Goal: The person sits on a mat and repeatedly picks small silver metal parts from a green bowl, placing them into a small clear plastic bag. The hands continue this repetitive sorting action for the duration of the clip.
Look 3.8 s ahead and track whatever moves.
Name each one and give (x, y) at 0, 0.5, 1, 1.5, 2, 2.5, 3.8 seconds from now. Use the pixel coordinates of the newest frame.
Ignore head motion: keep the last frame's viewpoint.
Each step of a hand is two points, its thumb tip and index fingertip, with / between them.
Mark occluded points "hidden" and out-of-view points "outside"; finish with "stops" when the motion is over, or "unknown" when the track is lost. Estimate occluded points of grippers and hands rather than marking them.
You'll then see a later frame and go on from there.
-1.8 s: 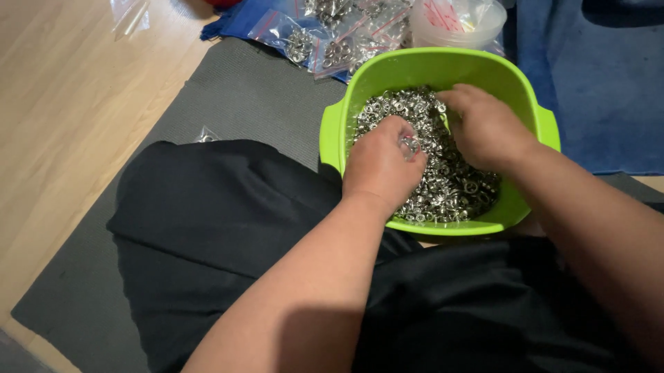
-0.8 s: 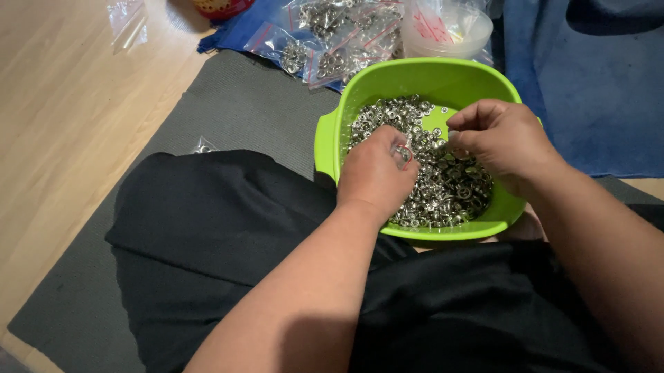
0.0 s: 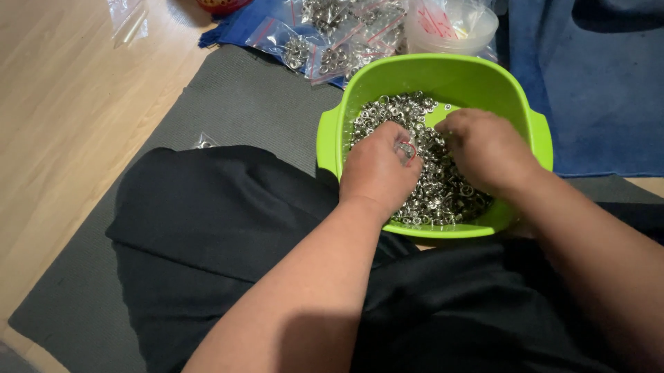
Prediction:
right hand: (455, 134)/(441, 134) (445, 154)/(444, 145) (447, 149)/(447, 139) (448, 139)/(443, 136) (469, 157)/(459, 156) (458, 147)/(450, 138) (442, 133)/(436, 123)

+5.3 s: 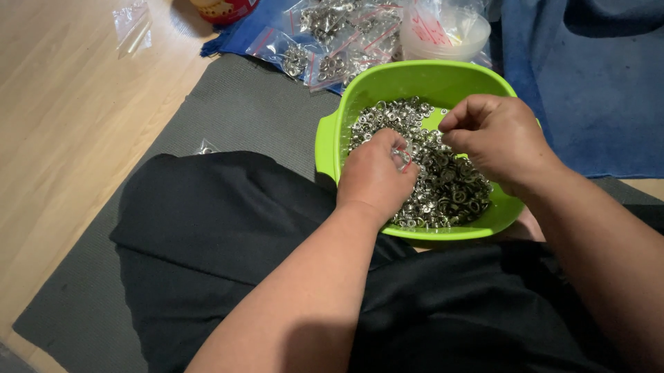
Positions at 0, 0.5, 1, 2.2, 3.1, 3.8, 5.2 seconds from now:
right hand: (451, 142)/(446, 133) (406, 161)/(404, 151) (445, 136)/(434, 118) (443, 150)/(441, 135) (438, 155)/(430, 144) (434, 144)/(425, 134) (402, 162)/(399, 155)

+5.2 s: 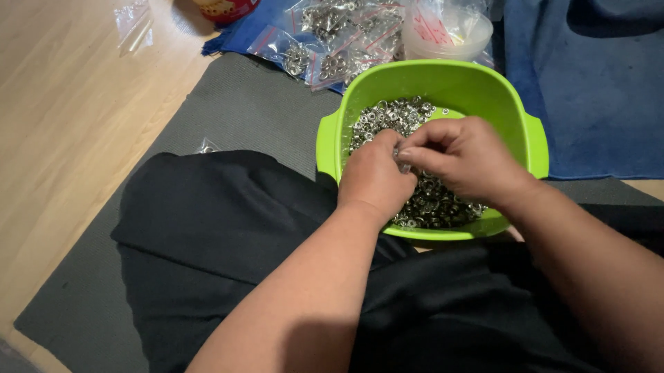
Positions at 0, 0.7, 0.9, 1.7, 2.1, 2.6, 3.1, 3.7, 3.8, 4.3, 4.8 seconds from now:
small silver metal ring: hidden hidden hidden hidden hidden hidden hidden (475, 118) (474, 117) (458, 128) (454, 130)
right hand: (402, 161)/(400, 155) (432, 132)/(419, 120) (420, 147)/(397, 125) (445, 152)/(439, 142) (441, 158)/(446, 146) (445, 144)/(447, 133) (466, 129)/(463, 116) (475, 122)/(467, 110) (474, 124)/(471, 101) (464, 126)/(466, 115) (462, 125)/(465, 116)

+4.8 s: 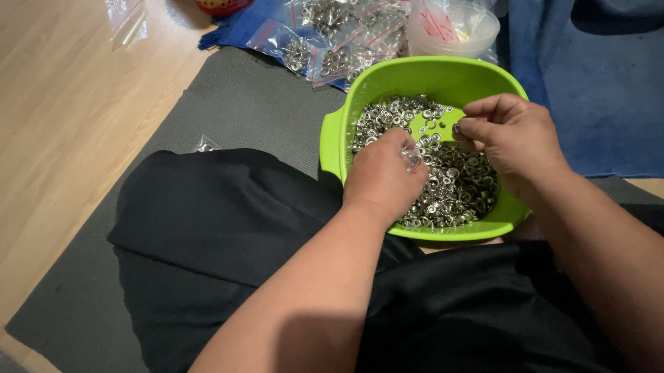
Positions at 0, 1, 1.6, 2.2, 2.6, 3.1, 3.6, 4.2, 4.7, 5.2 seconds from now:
small clear plastic bag: (411, 157) (409, 158) (405, 155) (393, 142) (395, 143) (398, 144) (399, 145) (399, 146) (398, 146) (374, 131)
left hand: (418, 172)/(411, 157) (417, 171)/(410, 157) (413, 169)/(405, 150) (409, 152)/(399, 138) (409, 154)/(403, 143) (411, 157)/(403, 143) (412, 160)/(403, 146) (411, 160)/(403, 145) (412, 159)/(404, 146) (400, 125)/(389, 119)
right hand: (465, 123)/(467, 115) (458, 192)/(444, 177) (439, 211)/(436, 198) (446, 155)/(434, 159) (414, 163)/(399, 160) (424, 202)/(412, 196) (435, 177)/(432, 169) (426, 200)/(421, 195) (436, 182)/(430, 181) (407, 215)/(402, 211)

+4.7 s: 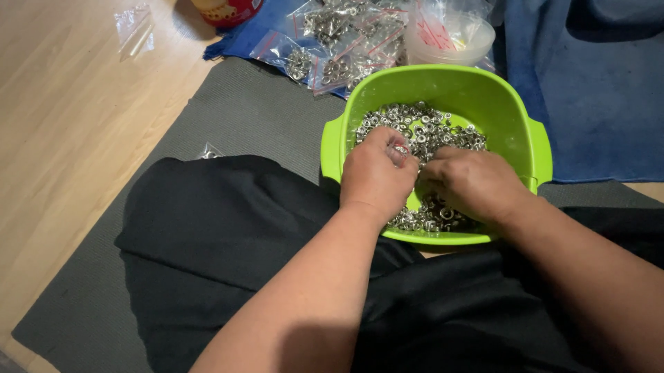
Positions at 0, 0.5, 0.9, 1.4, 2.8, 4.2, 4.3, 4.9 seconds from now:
small clear plastic bag: (397, 151) (374, 136) (381, 140) (404, 158) (405, 158) (405, 157) (405, 159) (394, 143)
left hand: (411, 164)/(403, 151) (399, 131)/(388, 125) (406, 145)/(392, 136) (411, 176)/(407, 156) (413, 176)/(408, 158) (410, 174)/(406, 158) (409, 176)/(407, 156) (402, 157)/(399, 142)
right hand: (435, 186)/(430, 185) (407, 220)/(402, 216) (442, 166)/(441, 161) (442, 162)/(436, 160) (430, 145)/(422, 146) (430, 139)/(442, 128) (417, 147)/(430, 133) (443, 143)/(438, 134)

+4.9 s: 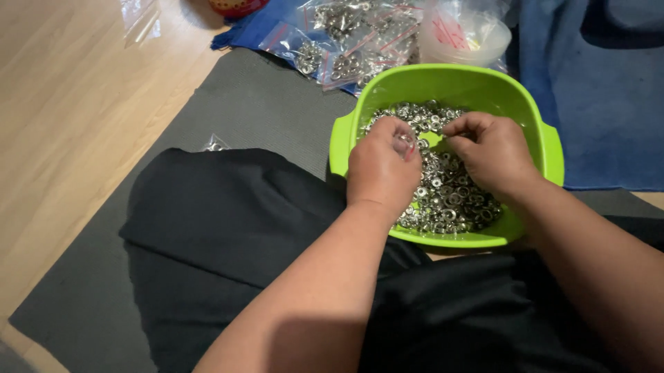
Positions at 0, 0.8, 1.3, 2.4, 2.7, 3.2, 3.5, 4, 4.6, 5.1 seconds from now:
small clear plastic bag: (404, 143) (408, 150) (409, 150) (412, 156) (413, 154) (414, 154) (413, 154) (414, 162) (413, 165) (408, 151)
left hand: (411, 158)/(409, 142) (418, 165)/(417, 149) (413, 166)/(410, 147) (418, 172)/(414, 152) (419, 173)/(414, 151) (422, 173)/(415, 152) (421, 172)/(416, 152) (415, 174)/(414, 156) (409, 176)/(412, 162) (412, 166)/(409, 150)
right hand: (451, 145)/(446, 136) (411, 159)/(399, 143) (458, 163)/(451, 146) (436, 157)/(434, 150) (453, 149)/(451, 142) (433, 163)/(427, 158) (426, 164)/(439, 165) (416, 166)/(416, 152) (413, 171)/(409, 157) (456, 144)/(450, 132)

